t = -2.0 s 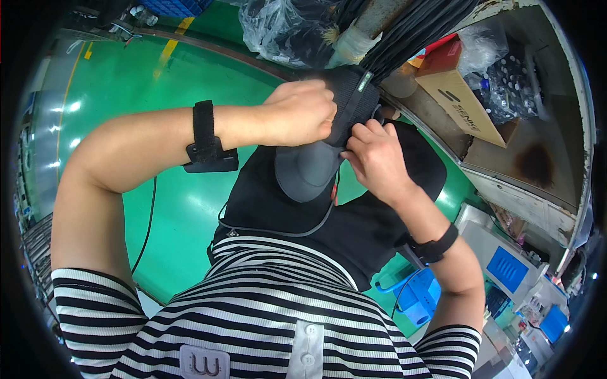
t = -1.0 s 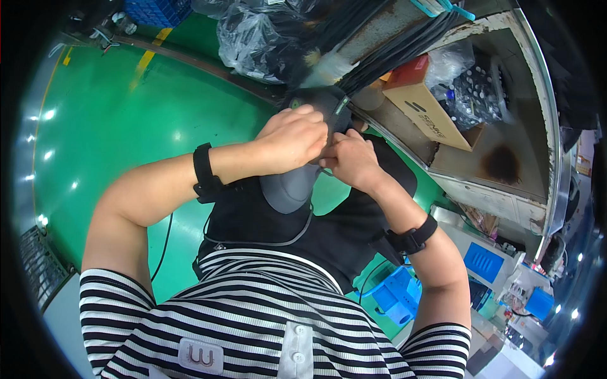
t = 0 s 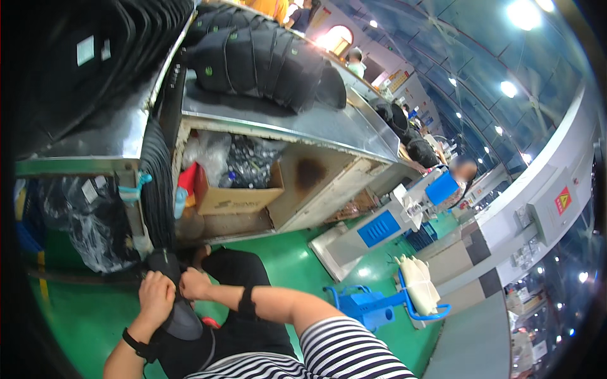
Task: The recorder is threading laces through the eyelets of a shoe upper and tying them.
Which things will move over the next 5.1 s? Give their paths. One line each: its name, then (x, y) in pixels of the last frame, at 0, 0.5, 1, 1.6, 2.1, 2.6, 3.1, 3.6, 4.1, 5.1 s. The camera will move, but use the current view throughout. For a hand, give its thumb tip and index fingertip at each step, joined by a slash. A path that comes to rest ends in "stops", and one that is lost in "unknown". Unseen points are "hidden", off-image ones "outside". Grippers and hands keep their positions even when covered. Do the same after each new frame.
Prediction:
grey shoelace: (188, 298) (181, 297) (173, 295) (174, 307) (213, 248) (241, 279) (160, 306) (159, 306) (150, 316) (167, 305)
left hand: (172, 291)/(169, 291) (171, 287)/(169, 289) (159, 292)/(159, 287) (202, 349)/(197, 333) (209, 352)/(200, 333) (200, 316)/(198, 305) unknown
right hand: (183, 289)/(184, 288) (183, 291)/(184, 289) (175, 305)/(168, 289) (170, 304)/(163, 304) (252, 183)/(247, 180) unknown

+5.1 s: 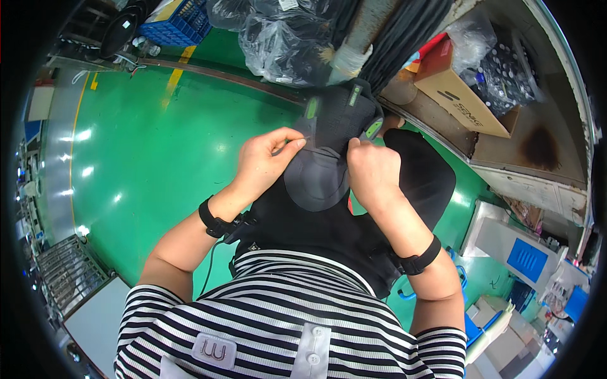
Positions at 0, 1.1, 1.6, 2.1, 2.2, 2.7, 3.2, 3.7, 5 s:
grey shoelace: (322, 151) (328, 154) (332, 156) (332, 151) (333, 150) (331, 149) (341, 146) (336, 150) (342, 152)
left hand: (297, 147)/(294, 147) (316, 139)/(309, 149) (313, 142)/(304, 147) (306, 141)/(308, 133) (306, 144)/(304, 135) (346, 119)/(343, 119) (272, 104)/(282, 93) (290, 113)/(288, 107) (322, 133)/(318, 135)
right hand: (358, 160)/(360, 158) (364, 167)/(365, 151) (356, 158)/(361, 152) (355, 151)/(361, 145) (358, 152)/(364, 145) (350, 137)/(350, 141) (442, 154)/(440, 133) (384, 156)/(383, 154) (381, 149)/(385, 119)

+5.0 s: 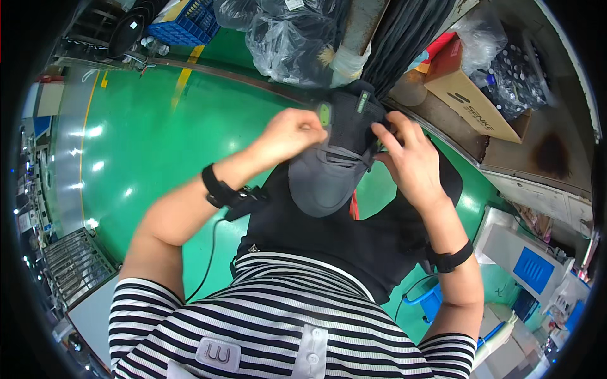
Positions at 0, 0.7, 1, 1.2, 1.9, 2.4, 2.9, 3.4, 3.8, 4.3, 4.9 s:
grey shoelace: (343, 156) (337, 154) (349, 162) (356, 163) (364, 160) (346, 155) (343, 154) (349, 152) (347, 141) (340, 146) (355, 151)
left hand: (323, 136)/(319, 139) (317, 140)/(316, 134) (350, 125)/(342, 111) (340, 129)/(337, 118) (349, 130)/(353, 123) (357, 111)/(353, 107) (330, 137)/(334, 128) (338, 118)/(334, 117) (172, 52)/(170, 50) (320, 165)/(318, 140) (327, 165)/(330, 148)
right hand: (384, 154)/(388, 123) (369, 150)/(372, 151) (288, 268)/(291, 261) (300, 245)/(305, 236) (377, 173)/(375, 167) (374, 137)/(375, 133) (366, 139)/(365, 125) (371, 133)/(371, 121) (503, 186)/(503, 178) (359, 160)/(364, 149) (386, 165)/(390, 173)

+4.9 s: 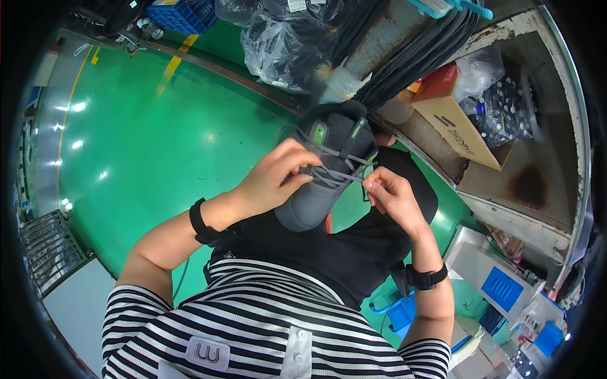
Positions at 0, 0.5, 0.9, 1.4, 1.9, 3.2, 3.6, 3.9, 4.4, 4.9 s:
grey shoelace: (338, 169) (330, 165) (340, 170) (336, 163) (326, 158) (326, 163) (332, 166) (328, 166) stops
left hand: (309, 180)/(314, 165) (298, 181)/(301, 179) (283, 178)/(309, 170) (298, 173)/(311, 146) (157, 66)/(166, 63) (307, 169)/(295, 162) (312, 167)/(312, 148) (281, 142)/(295, 129) (298, 138)/(311, 129) (307, 139)/(304, 139)
right hand: (366, 185)/(369, 193) (344, 176)/(346, 181) (374, 180)/(378, 194) (363, 175)/(372, 173) (361, 185)/(371, 177) (383, 201)/(381, 189) (474, 238)/(472, 232) (389, 162)/(386, 156) (363, 168)/(363, 167) (362, 168)/(363, 166)

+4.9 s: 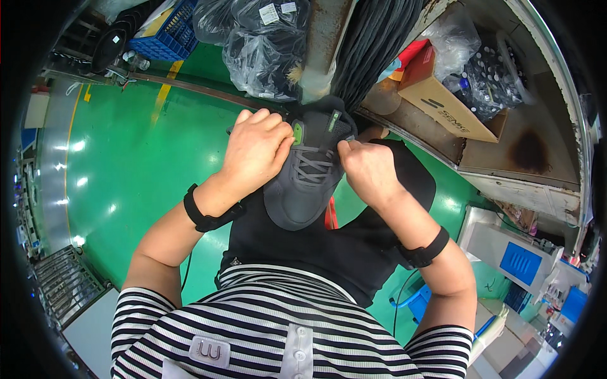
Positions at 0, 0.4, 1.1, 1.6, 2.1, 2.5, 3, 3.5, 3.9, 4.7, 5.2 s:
grey and black shoe upper: (309, 165) (306, 167) (308, 166) (309, 161) (309, 161) (309, 162) (305, 162) (306, 161) (301, 159) (304, 164) (277, 276)
grey shoelace: (313, 163) (315, 165) (316, 165) (338, 166) (316, 158) (315, 158) (317, 158) (319, 159) (309, 156) (331, 150) (376, 193)
left hand: (290, 139)/(287, 140) (302, 130)/(311, 122) (308, 143)/(306, 142) (333, 162)/(343, 114) (256, 104)/(256, 100) (288, 121)/(287, 122) (291, 129)/(285, 129) (293, 133)/(305, 121) (293, 137)/(294, 125) (289, 127)/(298, 119) (261, 246)/(339, 184)
right hand: (350, 160)/(350, 158) (354, 151)/(345, 130) (340, 150)/(343, 150) (361, 155)/(343, 157) (382, 162)/(379, 162) (354, 149)/(357, 151) (355, 149)/(358, 136) (346, 144)/(348, 147) (322, 126)/(321, 121) (385, 122)/(382, 124) (410, 144)/(370, 118)

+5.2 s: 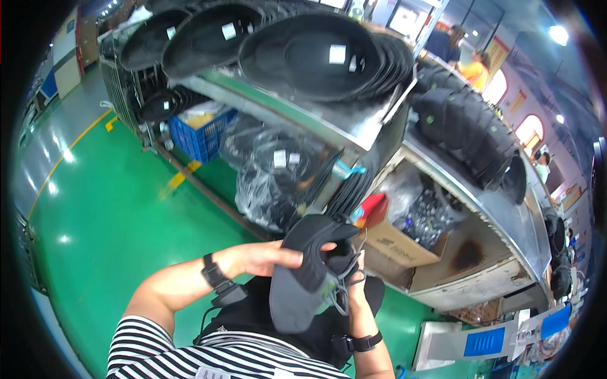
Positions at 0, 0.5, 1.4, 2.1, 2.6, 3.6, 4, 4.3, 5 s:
grey and black shoe upper: (308, 270) (309, 47) (303, 76) (311, 60) (316, 54) (317, 33) outside outside outside
nested stack of black shoe uppers: (337, 59) (337, 59) (362, 78) (355, 108) (360, 105) (358, 113) (330, 77) (259, 27) (249, 39)
left hand: (301, 260)/(328, 254) (348, 103)/(355, 60) (385, 129)/(364, 114) (372, 76)/(347, 94) (372, 75)/(333, 85) (371, 52)/(345, 61) outside outside outside
right hand: (362, 250)/(340, 239) (358, 243)/(351, 236) (425, 182)/(404, 190) (378, 50)/(369, 34) (376, 57)/(383, 57) (376, 55)/(381, 54) (371, 14)/(372, 15) outside outside

